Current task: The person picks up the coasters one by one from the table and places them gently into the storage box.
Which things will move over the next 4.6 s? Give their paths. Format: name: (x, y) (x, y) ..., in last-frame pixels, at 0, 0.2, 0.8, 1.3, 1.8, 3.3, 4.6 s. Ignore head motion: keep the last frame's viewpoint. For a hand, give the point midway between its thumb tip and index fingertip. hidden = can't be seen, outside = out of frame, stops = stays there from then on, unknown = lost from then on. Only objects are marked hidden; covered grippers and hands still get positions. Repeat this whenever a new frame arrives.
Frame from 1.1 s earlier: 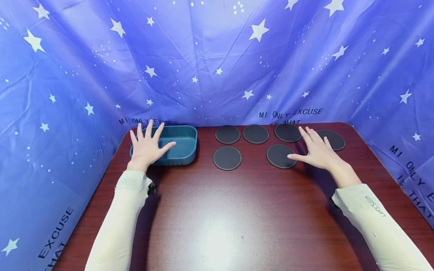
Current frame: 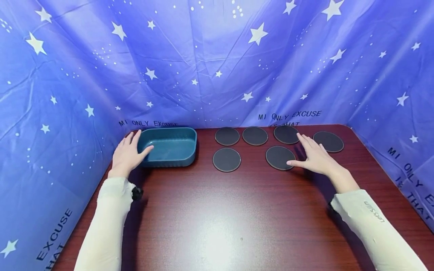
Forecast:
left hand: (148, 138) (145, 139) (138, 143) (133, 148) stops
right hand: (297, 148) (297, 148) (297, 150) (297, 151) (299, 151) (290, 157) (288, 153)

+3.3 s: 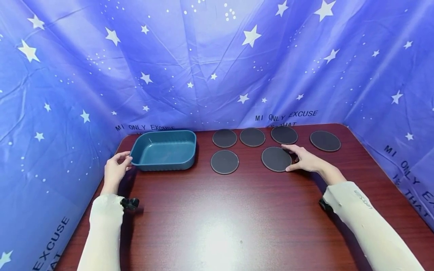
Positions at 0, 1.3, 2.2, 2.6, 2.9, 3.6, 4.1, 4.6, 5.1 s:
round black coaster: (277, 159) (275, 155) (274, 153) (272, 152) (266, 150) (255, 149) (244, 148) (236, 148) (230, 148)
right hand: (288, 158) (285, 153) (291, 151) (288, 149) (284, 148) (272, 146) (261, 145) (254, 145) (248, 145)

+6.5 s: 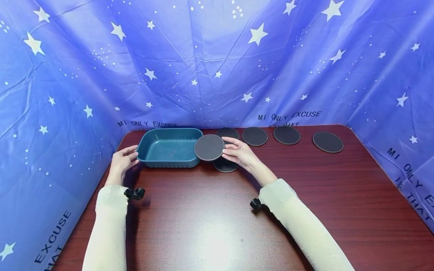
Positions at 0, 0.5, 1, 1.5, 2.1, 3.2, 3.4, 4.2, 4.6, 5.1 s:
round black coaster: (209, 148) (201, 146) (195, 145) (195, 148) (193, 147) (184, 153) stops
right hand: (226, 145) (218, 144) (211, 143) (210, 143) (208, 144) (211, 145) (214, 145) (228, 141) (237, 140) (253, 140)

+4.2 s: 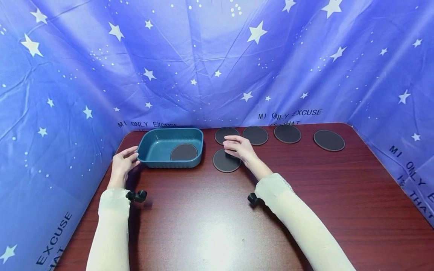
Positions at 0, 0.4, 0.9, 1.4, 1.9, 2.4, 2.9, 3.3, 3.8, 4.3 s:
right hand: (228, 141) (237, 139) (253, 139) (272, 135) (288, 134) (301, 132) (312, 130) (320, 129) (330, 129) (339, 129)

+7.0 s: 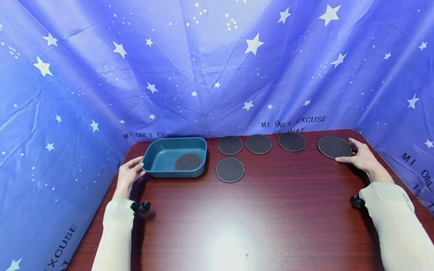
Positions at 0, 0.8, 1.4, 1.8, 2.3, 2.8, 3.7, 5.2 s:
round black coaster: (335, 148) (336, 146) (336, 145) (333, 145) (328, 146) (323, 147) (306, 150) (282, 151)

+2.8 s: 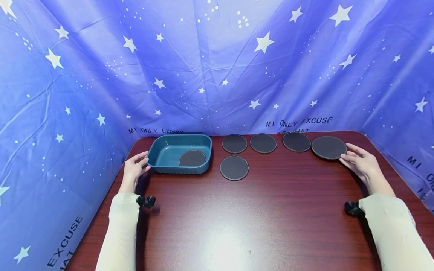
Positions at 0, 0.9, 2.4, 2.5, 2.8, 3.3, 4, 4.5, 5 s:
round black coaster: (329, 148) (312, 150) (288, 150) (287, 150) (281, 151) (268, 151) (247, 152) (234, 152) (226, 150)
right hand: (348, 151) (332, 152) (307, 150) (305, 150) (298, 150) (286, 149) (265, 149) (251, 149) (242, 147)

